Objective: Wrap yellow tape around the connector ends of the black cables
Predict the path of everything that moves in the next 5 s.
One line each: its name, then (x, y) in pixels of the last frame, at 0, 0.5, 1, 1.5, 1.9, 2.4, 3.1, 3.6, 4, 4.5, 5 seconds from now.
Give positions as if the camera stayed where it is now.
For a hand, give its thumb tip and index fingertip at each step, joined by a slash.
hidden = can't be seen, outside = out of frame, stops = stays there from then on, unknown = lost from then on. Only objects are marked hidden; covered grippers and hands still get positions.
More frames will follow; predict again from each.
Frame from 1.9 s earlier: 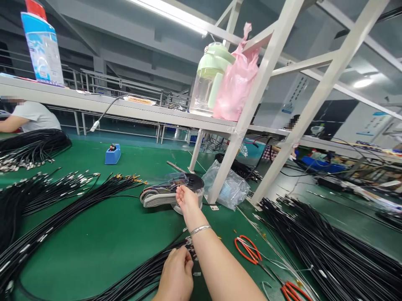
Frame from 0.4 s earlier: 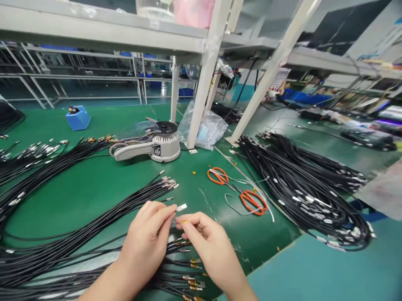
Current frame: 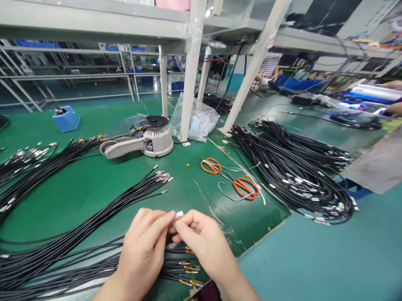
black cable with connector: (177, 215) (172, 216) (173, 216) (169, 214) (168, 212) (170, 217) (168, 214) (173, 217) (174, 215) (175, 220) (175, 221)
piece of yellow tape: (175, 214) (174, 220) (171, 220) (168, 221) (169, 214) (169, 218) (168, 215) (174, 218) (179, 224) (177, 224) (176, 223)
left hand: (167, 223)/(178, 215) (162, 225)/(176, 224) (162, 227)/(177, 220) (159, 222)/(168, 212) (159, 220)/(165, 212) (164, 220)/(168, 227) (167, 214)/(164, 229) (169, 220)/(173, 223) (168, 225)/(175, 222) (164, 229)/(177, 229) (164, 231)/(181, 225)
right hand: (171, 221)/(176, 230) (169, 222)/(177, 232) (168, 223)/(176, 232) (164, 222)/(163, 227) (182, 215)/(177, 216) (172, 221)/(170, 226) (169, 217)/(167, 224) (174, 220)/(175, 228) (180, 226)/(180, 236) (176, 227)/(177, 236) (175, 226)/(176, 235)

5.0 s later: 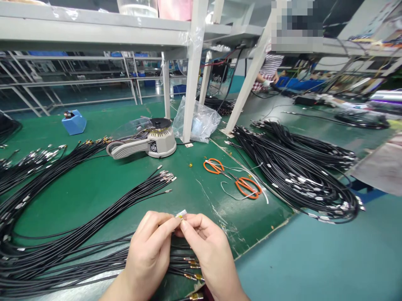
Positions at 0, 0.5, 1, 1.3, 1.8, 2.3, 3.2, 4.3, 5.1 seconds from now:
black cable with connector: (180, 216) (179, 214) (178, 214) (176, 214) (175, 213) (172, 229) hidden (194, 226) hidden
piece of yellow tape: (180, 218) (179, 218) (178, 217) (175, 216) (173, 214) (173, 230) hidden hidden hidden
left hand: (170, 226)/(185, 220) (169, 225)/(183, 214) (170, 218)/(174, 224) (174, 215)/(172, 226) (173, 214)/(171, 227) (173, 229)/(170, 245) (196, 226)/(186, 235) (191, 224)/(189, 239) unknown
right hand: (180, 220)/(181, 229) (178, 219)/(180, 228) (178, 219)/(178, 225) (177, 218)/(177, 223) (175, 216)/(174, 221) (171, 228)/(172, 227) unknown

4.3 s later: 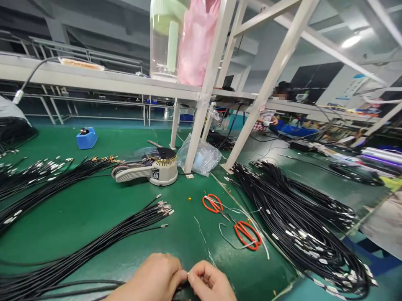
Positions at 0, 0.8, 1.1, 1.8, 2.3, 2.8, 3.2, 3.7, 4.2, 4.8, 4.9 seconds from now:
black cable with connector: (187, 274) hidden hidden (161, 226) (160, 231) (158, 232) (159, 231) (160, 231) (161, 234) (161, 238) (161, 238)
piece of yellow tape: hidden hidden hidden (166, 234) (161, 241) (159, 241) (160, 241) (161, 235) (161, 238) stops
right hand: (184, 271)/(191, 282) (178, 151)/(178, 153) (177, 148)/(177, 150) (169, 245)/(164, 233) (161, 254)/(159, 237) (159, 253)/(156, 237) (159, 251)/(156, 235) (173, 246)/(167, 233) (159, 239)/(158, 246) (162, 242)/(158, 246) (162, 242)/(159, 246)

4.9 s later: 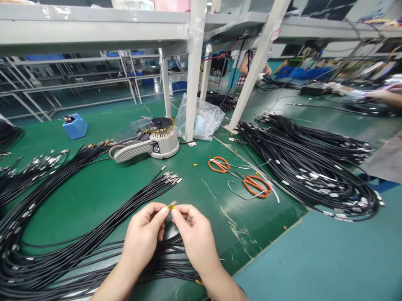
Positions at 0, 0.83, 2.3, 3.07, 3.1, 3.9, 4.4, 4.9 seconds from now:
black cable with connector: hidden hidden hidden (180, 183) (180, 183) (183, 207) (180, 214) (179, 214)
piece of yellow tape: hidden hidden hidden hidden hidden (187, 213) (182, 224) (180, 223)
left hand: (170, 206)/(169, 215) (172, 216)/(169, 227) (175, 191)/(179, 193) (173, 186)/(179, 190) (173, 186)/(179, 189) (174, 214)/(182, 203) (171, 221)/(181, 218) (170, 223)/(181, 220)

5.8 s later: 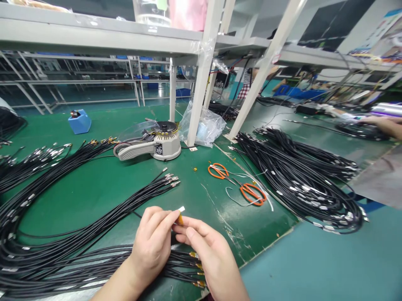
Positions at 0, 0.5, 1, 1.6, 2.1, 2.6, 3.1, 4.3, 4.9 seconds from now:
black cable with connector: (180, 211) (180, 210) (180, 214) (176, 212) (180, 215) (177, 214) (179, 214) (178, 230) (188, 226)
piece of yellow tape: (180, 220) (181, 216) (181, 217) (176, 214) (180, 217) (177, 215) (179, 215) (179, 231) (188, 227)
left hand: (169, 221)/(181, 210) (172, 218)/(178, 212) (174, 217)/(179, 221) (177, 211)/(173, 223) (177, 215)/(173, 228) (174, 216)/(173, 228) (176, 215)/(176, 226) (180, 229)/(171, 245) (188, 228)/(189, 234)
right hand: (185, 224)/(175, 216) (189, 221)/(186, 215) (183, 218)/(181, 224) (178, 214)/(178, 223) (180, 217)/(182, 225) (178, 219)/(179, 228) (180, 219)/(180, 229) (177, 230)/(176, 232) (192, 226)/(193, 234)

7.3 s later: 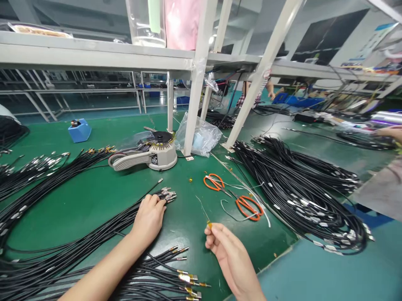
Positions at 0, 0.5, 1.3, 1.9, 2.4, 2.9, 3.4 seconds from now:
black cable with connector: (165, 199) (164, 203) (168, 228) (166, 227) (169, 233) stops
piece of yellow tape: (209, 225) (208, 234) (169, 241) (171, 242) (172, 248) (168, 247) (166, 245)
left hand: (163, 205)/(166, 206) (164, 207)/(167, 204) (160, 233)/(167, 229) (157, 232)/(166, 227) (160, 236)/(168, 239) (156, 242)/(170, 244) (156, 242)/(170, 238)
right hand: (211, 223)/(207, 228) (211, 233)/(203, 238) (173, 250)/(165, 240) (176, 251)/(167, 240) (179, 269)/(170, 248) (177, 265)/(167, 242) (174, 262)/(165, 239)

